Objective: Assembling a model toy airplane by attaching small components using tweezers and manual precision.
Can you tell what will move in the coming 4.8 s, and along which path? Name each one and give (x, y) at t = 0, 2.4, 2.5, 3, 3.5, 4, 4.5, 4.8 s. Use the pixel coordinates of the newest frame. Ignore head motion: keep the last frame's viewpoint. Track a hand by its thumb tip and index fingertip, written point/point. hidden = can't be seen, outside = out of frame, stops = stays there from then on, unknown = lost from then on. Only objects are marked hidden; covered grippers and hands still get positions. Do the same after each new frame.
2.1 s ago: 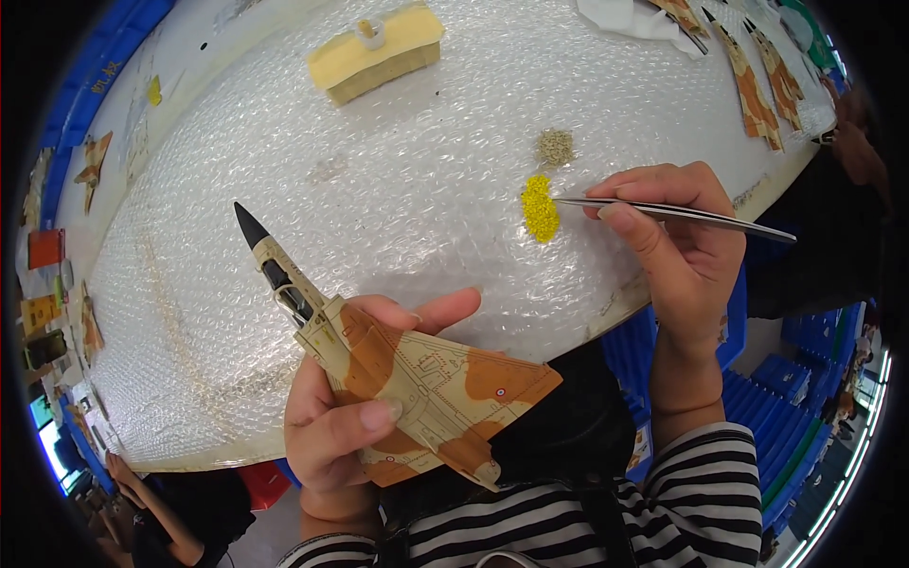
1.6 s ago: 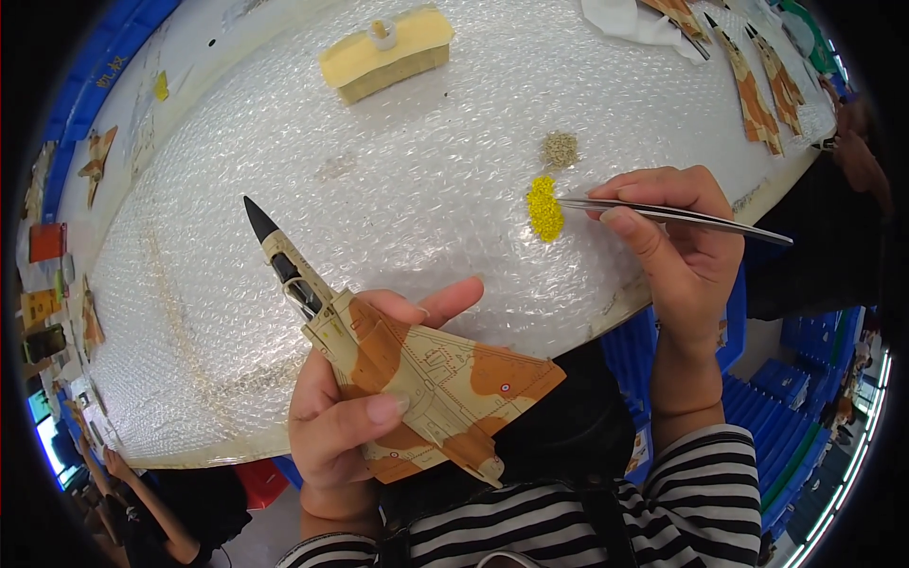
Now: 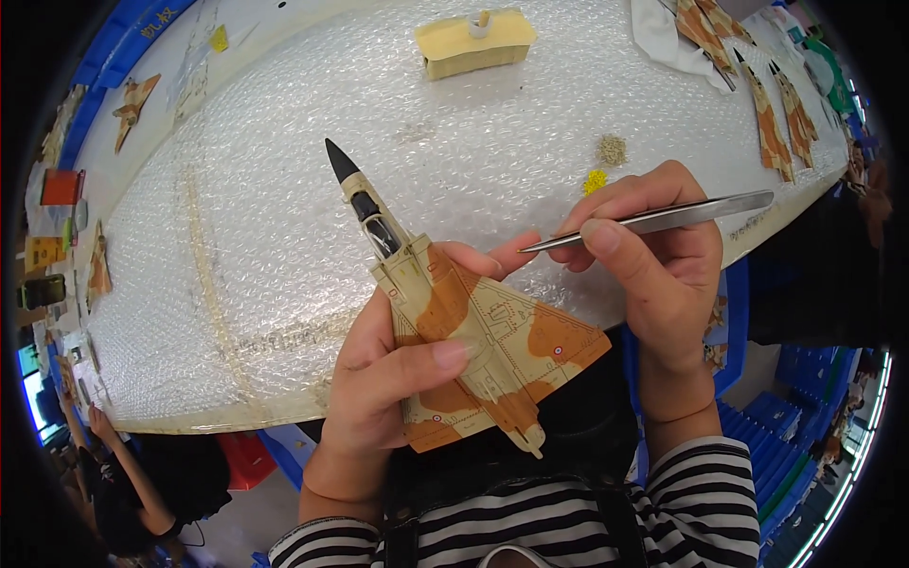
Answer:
camouflage model jet airplane: (462, 338) (465, 334) (462, 337) (360, 344) (353, 348) (353, 344) (349, 341) (338, 347)
metal tweezers: (650, 222) (642, 218) (645, 219) (481, 48) (458, 57) (467, 90) (480, 141) (503, 196)
tiny yellow plastic part: hidden hidden hidden hidden hidden hidden (345, 207) (360, 242)
left hand: (459, 362)/(485, 255) (464, 360)/(489, 256) (459, 363)/(485, 258) (338, 364)/(360, 261) (356, 370)/(367, 269) (355, 364)/(365, 260) (340, 364)/(360, 256) (335, 378)/(355, 255)
right hand: (597, 234)/(611, 212) (600, 231)/(611, 210) (601, 229)/(612, 208) (406, 109)/(409, 86) (388, 108)/(395, 90) unknown

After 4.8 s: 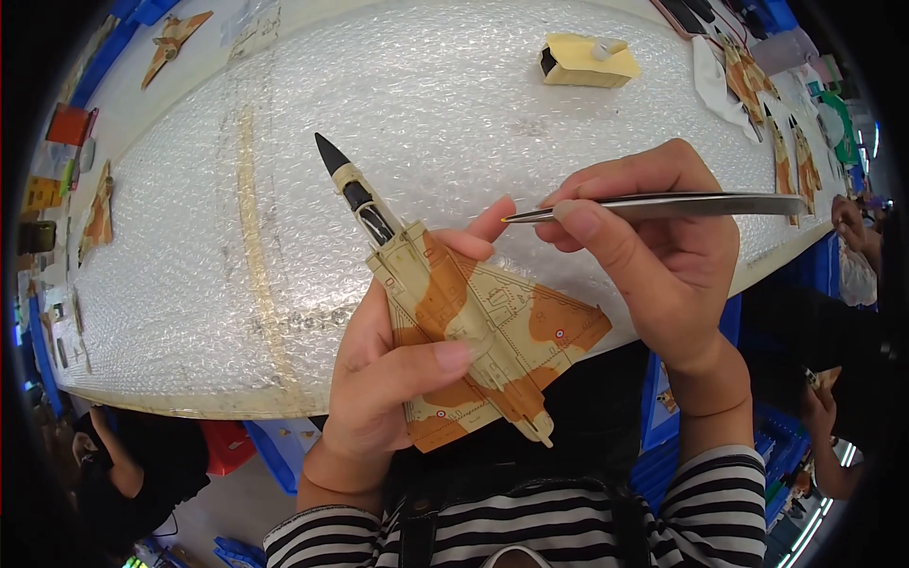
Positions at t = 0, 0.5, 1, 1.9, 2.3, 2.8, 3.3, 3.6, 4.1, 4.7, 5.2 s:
camouflage model jet airplane: (462, 327) (458, 329) (454, 330) (456, 328) (457, 330) (459, 324) (457, 308) (453, 307) (454, 307) (454, 311) (461, 322)
metal tweezers: (656, 207) (631, 169) (647, 279) (631, 153) (631, 158) (639, 155) (623, 313) (621, 326) (615, 345) (622, 364) (692, 273)
tiny yellow plastic part: (504, 220) (511, 228) (502, 224) (516, 241) (515, 243) (526, 235) (435, 295) (437, 293) (437, 295) (442, 303) hidden
left hand: (462, 360)/(482, 233) (451, 371)/(482, 235) (446, 368)/(473, 232) (441, 362)/(468, 245) (441, 363)/(468, 247) (464, 351)/(473, 232) (478, 342)/(471, 229) (476, 339)/(468, 226) (475, 338)/(471, 223) (482, 342)/(467, 228) (464, 347)/(473, 236)
right hand: (577, 222)/(588, 196) (580, 193)/(586, 175) (568, 268)/(584, 240) (588, 173)/(592, 162) (585, 182)/(589, 170) (609, 166)/(610, 159) (518, 320)/(557, 294) (516, 312)/(541, 289) (501, 326)/(528, 307) (498, 341)/(529, 322) (599, 283)/(632, 244)

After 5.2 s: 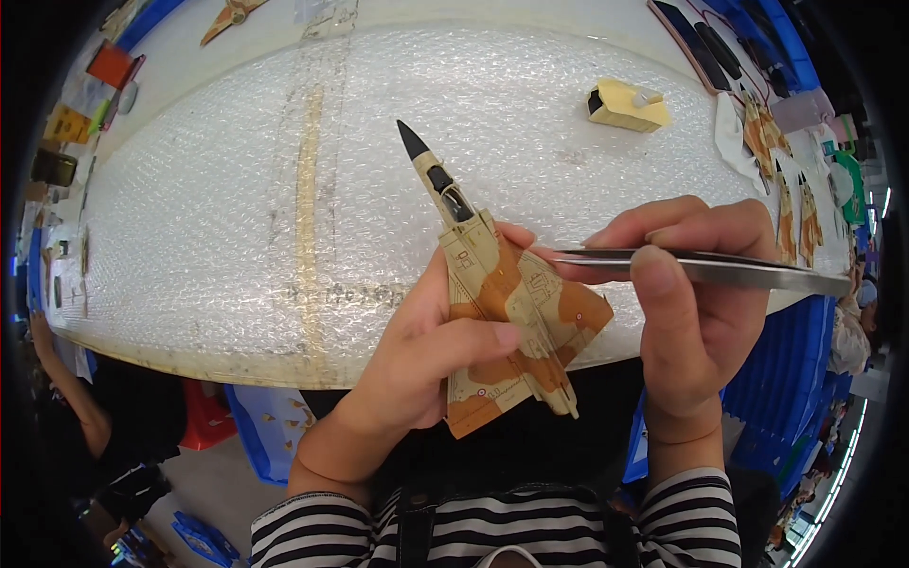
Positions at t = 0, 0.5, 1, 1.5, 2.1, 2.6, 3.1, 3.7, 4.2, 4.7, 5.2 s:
camouflage model jet airplane: (508, 305) (751, 460) (758, 467) (613, 482) (588, 446) (596, 460) (627, 487) hidden (769, 558) (760, 558) (728, 563)
metal tweezers: (699, 267) hidden hidden (716, 542) (693, 528) (685, 529) (771, 525) hidden hidden hidden hidden
tiny yellow plastic part: hidden hidden hidden hidden (603, 489) (594, 479) hidden hidden hidden hidden (835, 478)
left hand: (511, 325)/(526, 237) (810, 194)/(815, 290) (842, 322)/(813, 313) (645, 497)/(657, 375) (613, 468)/(626, 384) (631, 490)/(623, 376) (645, 518)/(673, 361) unknown

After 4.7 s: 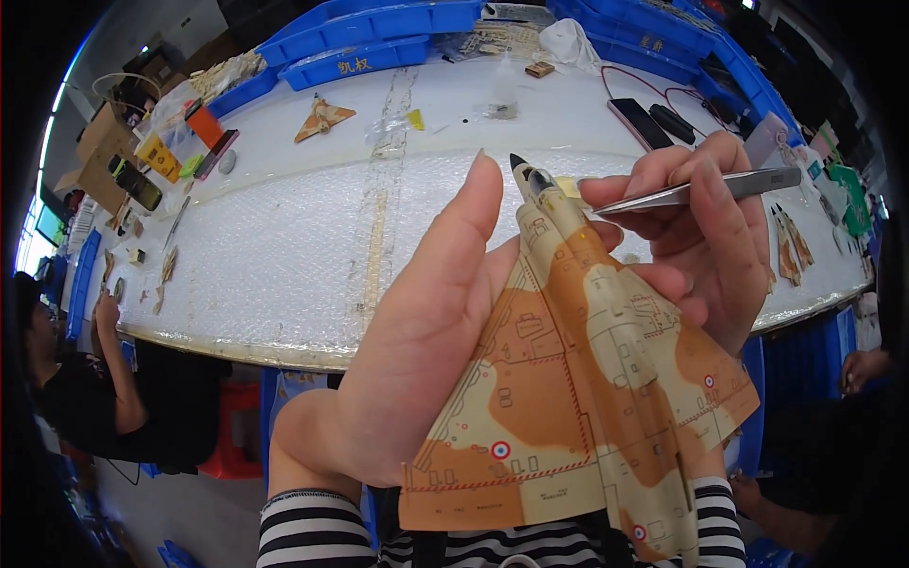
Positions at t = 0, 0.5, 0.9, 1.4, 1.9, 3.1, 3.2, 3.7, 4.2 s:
camouflage model jet airplane: (604, 348) (587, 364) (588, 366) (581, 370) (583, 367) (599, 333) (596, 329) (526, 294) (521, 312)
metal tweezers: (696, 192) (700, 217) (701, 224) (697, 227) (697, 225) (667, 199) (662, 199) (692, 163) (600, 178)
tiny yellow plastic part: hidden (576, 253) (580, 262) (576, 266) (576, 265) (575, 232) (570, 231) hidden hidden
left hand: (483, 185)/(637, 229) (496, 195)/(626, 232) (497, 198)/(631, 228) (492, 213)/(615, 256) (504, 207)/(629, 248) (517, 209)/(636, 223) (519, 201)/(628, 222) (536, 276)/(560, 246) (530, 352)/(550, 288)
right hand: (714, 162)/(688, 172) (685, 194)/(681, 213) (686, 201)/(687, 215) (682, 203)/(687, 219) (682, 205)/(684, 218) (684, 173)/(668, 187) (676, 172)/(661, 186) (656, 151)/(641, 140) (584, 178)/(594, 176)

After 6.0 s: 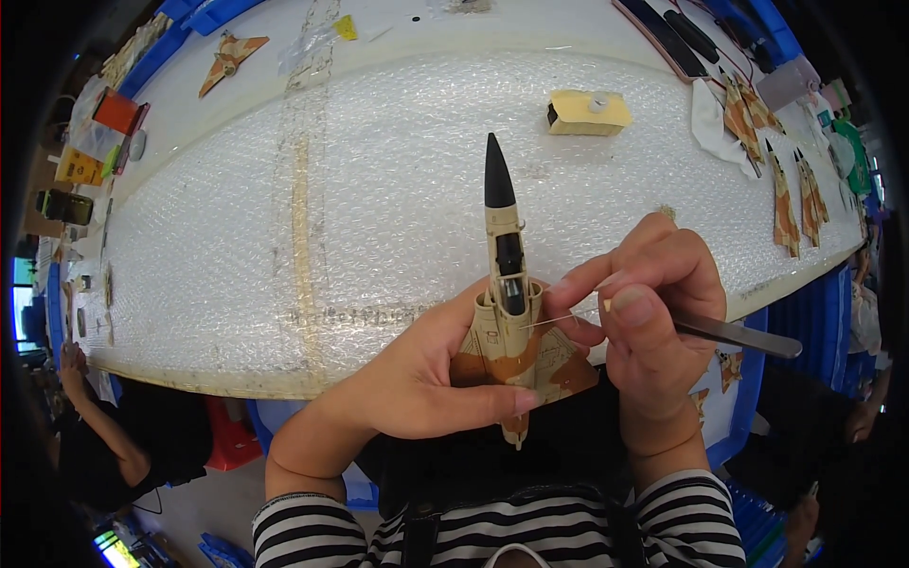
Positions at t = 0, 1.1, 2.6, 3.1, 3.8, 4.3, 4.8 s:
camouflage model jet airplane: (511, 341) (491, 328) (491, 316) (355, 290) (204, 177) (196, 190) hidden
metal tweezers: hidden (773, 181) (768, 225) (701, 84) (537, 307) (462, 301) (473, 333)
left hand: (528, 423)/(559, 304) (521, 363)/(533, 273) (506, 335)/(522, 257) (341, 294)/(350, 215) (186, 168)/(187, 171) (178, 197)/(175, 183) (255, 299)/(205, 265)

